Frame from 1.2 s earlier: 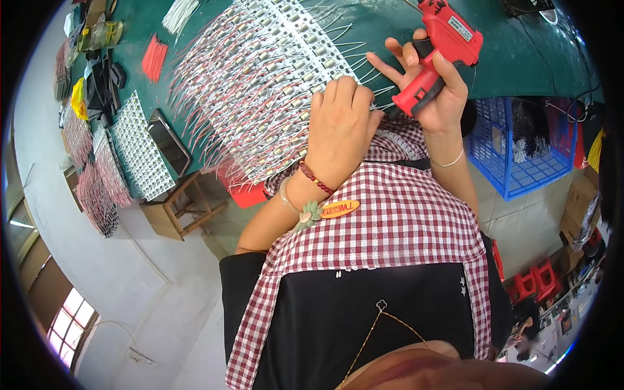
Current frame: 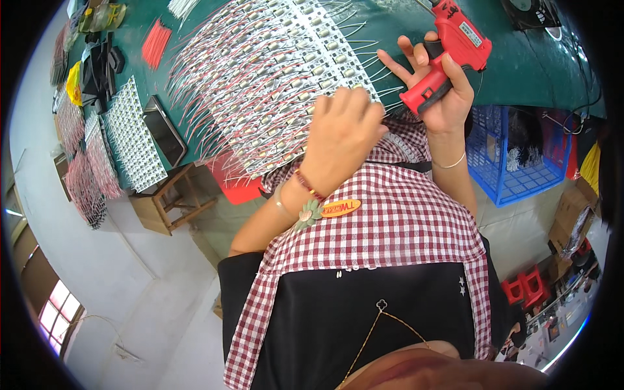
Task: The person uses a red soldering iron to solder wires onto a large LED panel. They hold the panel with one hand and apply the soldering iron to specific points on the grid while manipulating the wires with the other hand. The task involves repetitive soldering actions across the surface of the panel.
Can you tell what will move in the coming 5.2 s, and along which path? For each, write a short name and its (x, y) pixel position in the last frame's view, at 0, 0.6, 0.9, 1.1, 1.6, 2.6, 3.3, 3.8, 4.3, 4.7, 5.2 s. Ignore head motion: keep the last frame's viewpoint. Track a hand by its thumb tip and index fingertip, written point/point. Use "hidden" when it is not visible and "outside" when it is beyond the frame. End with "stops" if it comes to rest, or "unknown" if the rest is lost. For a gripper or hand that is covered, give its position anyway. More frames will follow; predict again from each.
red soldering gun: (456, 46) (459, 45) (459, 46) (459, 46) (458, 45) (454, 32) (476, 34) (482, 32) (499, 8) outside outside
small bunch of black wires: hidden hidden hidden hidden hidden hidden hidden outside outside (341, 23) (331, 20)
left hand: (374, 124)/(369, 115) (383, 118)/(396, 104) (367, 121)/(375, 105) (332, 123)/(340, 103) (334, 139)/(346, 127) (285, 87)/(286, 74) outside outside outside (342, 27)/(350, 33) (330, 26)/(332, 26)
right hand: (450, 58)/(432, 37) (450, 59)/(431, 37) (449, 59)/(431, 37) (450, 59)/(432, 38) (448, 58)/(432, 38) (446, 47)/(425, 28) (465, 51)/(445, 27) (470, 53)/(449, 27) (458, 21)/outside (355, 21)/(370, 7) (346, 17)/(356, 5)

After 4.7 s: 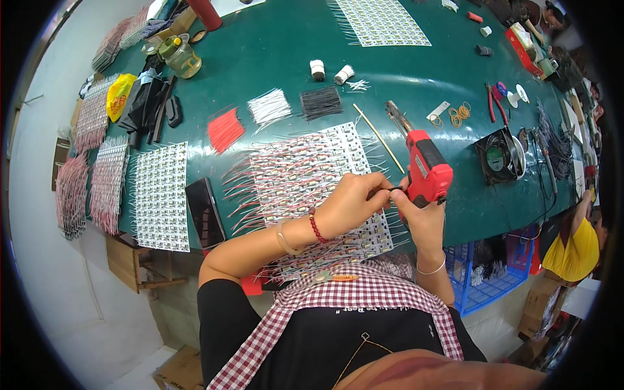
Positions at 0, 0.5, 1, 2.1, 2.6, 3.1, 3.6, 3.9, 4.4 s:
red soldering gun: (428, 169) (418, 163) (430, 149) (418, 161) (415, 164) (430, 160) (424, 168) (425, 171) (432, 174)
small bunch of black wires: (386, 190) (380, 185) (381, 177) (385, 180) (391, 184) (356, 142) (355, 133) (358, 134) (363, 135)
left hand: (386, 193)/(388, 196) (378, 189)/(378, 188) (378, 181)/(378, 178) (381, 185)/(381, 182) (380, 189)/(385, 181) (350, 148)/(357, 144) (339, 136)/(354, 132) (343, 137)/(357, 133) (349, 141)/(361, 135)
right hand: (396, 192)/(405, 184) (390, 187)/(397, 180) (403, 172)/(405, 154) (396, 185)/(404, 166) (398, 185)/(407, 169) (405, 178)/(407, 176) (406, 183)/(407, 189) (407, 185)/(408, 191) (414, 188)/(413, 195)

